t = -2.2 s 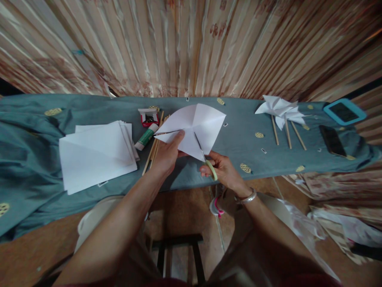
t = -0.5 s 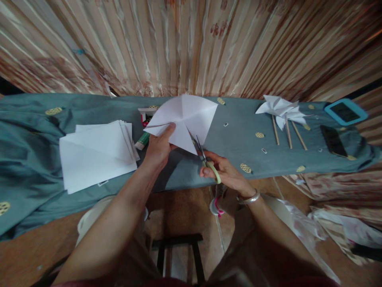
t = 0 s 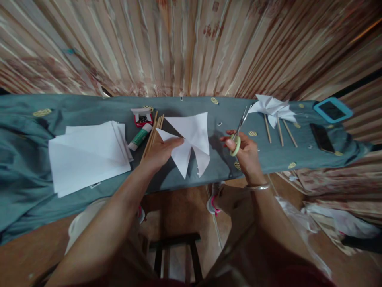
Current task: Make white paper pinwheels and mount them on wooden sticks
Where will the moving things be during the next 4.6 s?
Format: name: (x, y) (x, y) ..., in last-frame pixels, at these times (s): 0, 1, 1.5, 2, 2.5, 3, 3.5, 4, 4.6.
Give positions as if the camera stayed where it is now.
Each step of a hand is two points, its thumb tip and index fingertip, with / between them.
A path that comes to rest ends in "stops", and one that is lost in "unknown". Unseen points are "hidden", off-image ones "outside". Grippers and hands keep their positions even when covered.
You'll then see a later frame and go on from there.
creased white paper square: (180, 126) (188, 134) (167, 110) (171, 115) (174, 116) (174, 118) (175, 117) stops
green-handled scissors: (238, 134) (214, 134) (194, 159) stops
right hand: (225, 140)/(226, 134) (203, 137)/(203, 137) (191, 171)/(185, 166) (189, 173)/(184, 170) (188, 172)/(183, 169) stops

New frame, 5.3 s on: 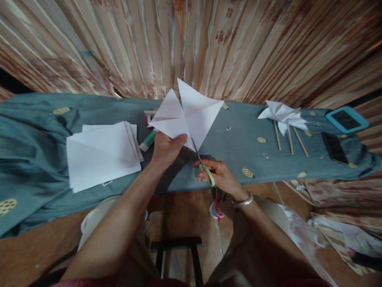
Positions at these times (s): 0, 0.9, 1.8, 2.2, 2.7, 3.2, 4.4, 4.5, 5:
creased white paper square: (185, 117) (184, 117) (184, 118) (190, 120) (195, 125) stops
left hand: (186, 136)/(182, 137) (185, 136)/(182, 136) (186, 136)/(182, 137) (189, 139)/(185, 138) (194, 143)/(191, 138) (194, 143)/(191, 138) stops

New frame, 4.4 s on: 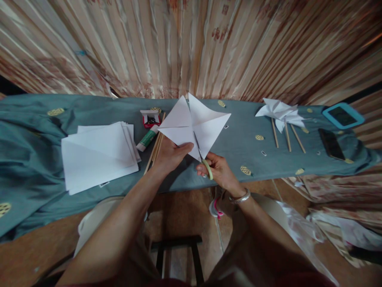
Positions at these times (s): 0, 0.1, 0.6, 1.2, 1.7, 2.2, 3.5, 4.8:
creased white paper square: (193, 126) (192, 126) (192, 127) (192, 127) (183, 118) (203, 137) (186, 130) (181, 119)
green-handled scissors: (202, 159) (202, 159) (202, 158) (202, 159) (208, 161) (245, 137) (218, 136) (203, 162)
left hand: (194, 144)/(190, 137) (194, 144)/(189, 137) (193, 144)/(189, 138) (193, 144)/(190, 137) (184, 136)/(179, 135) (193, 153)/(193, 150) (193, 141)/(188, 134) (186, 135)/(182, 124)
right hand: (194, 168)/(196, 165) (194, 169)/(195, 165) (193, 168)/(195, 163) (193, 168)/(196, 163) (205, 173)/(199, 163) (245, 138)/(230, 139) (212, 138)/(208, 144) (204, 171)/(194, 171)

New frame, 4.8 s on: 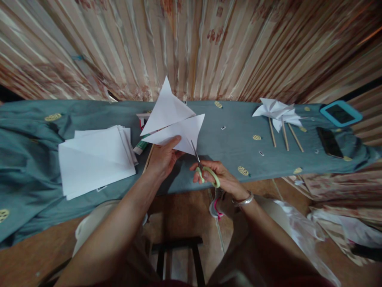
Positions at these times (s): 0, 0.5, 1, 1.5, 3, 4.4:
creased white paper square: (177, 122) (177, 122) (176, 122) (176, 120) (174, 120) (183, 129)
left hand: (182, 138)/(178, 127) (183, 138)/(179, 128) (183, 138)/(179, 128) (182, 137)/(178, 127) (183, 138)/(178, 130) (195, 147)/(188, 140)

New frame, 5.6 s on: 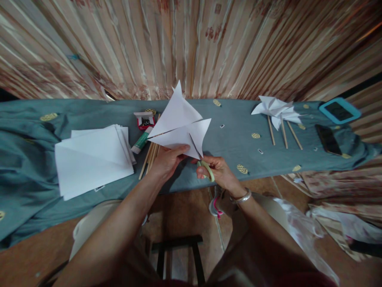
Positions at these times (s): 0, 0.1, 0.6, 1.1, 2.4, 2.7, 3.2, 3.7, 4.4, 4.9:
creased white paper square: (182, 125) (182, 125) (180, 126) (183, 127) (183, 127) (183, 127) (184, 128) (177, 135) (185, 143) (185, 146)
green-handled scissors: (201, 159) (201, 159) (201, 160) (202, 160) (202, 160) (202, 160) (199, 161) (235, 150) (232, 146) (231, 147)
left hand: (192, 147)/(186, 137) (192, 147)/(186, 138) (193, 147)/(186, 141) (195, 150)/(189, 144) (196, 150)/(190, 145) (196, 150)/(190, 146) (194, 150)/(189, 142) (187, 145)/(181, 133) (193, 152)/(190, 148) unknown
right hand: (194, 171)/(192, 168) (193, 172)/(192, 168) (193, 171)/(193, 168) (194, 171)/(194, 169) (193, 171)/(195, 171) (193, 171)/(193, 168) (193, 172)/(190, 169) (226, 164)/(224, 155) (231, 152)/(229, 146) (202, 149)/(195, 145)

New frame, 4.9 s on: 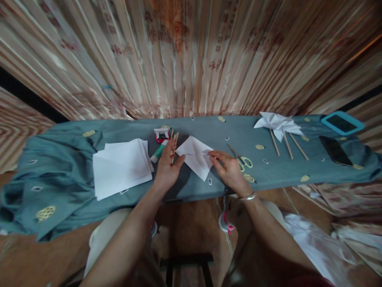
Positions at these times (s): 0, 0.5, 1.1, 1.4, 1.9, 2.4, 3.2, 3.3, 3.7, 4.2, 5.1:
green and white glue stick: (159, 151) (159, 149) (198, 161) (207, 162) (208, 162) (215, 156) (212, 163) (213, 160) (214, 158) (228, 150) (213, 147)
white glue stick cap: hidden hidden hidden hidden hidden (209, 167) (199, 163) (200, 162) (201, 163) (203, 169) (206, 178)
right hand: (211, 158)/(205, 154) (198, 157)/(193, 154) (198, 160)/(195, 154) (209, 157)/(205, 156) (215, 152)/(207, 155) (222, 144)/(213, 147) (210, 169)/(208, 158) (214, 165)/(212, 155) (217, 156)/(214, 155) (229, 148)/(227, 151) (214, 149)/(215, 144)

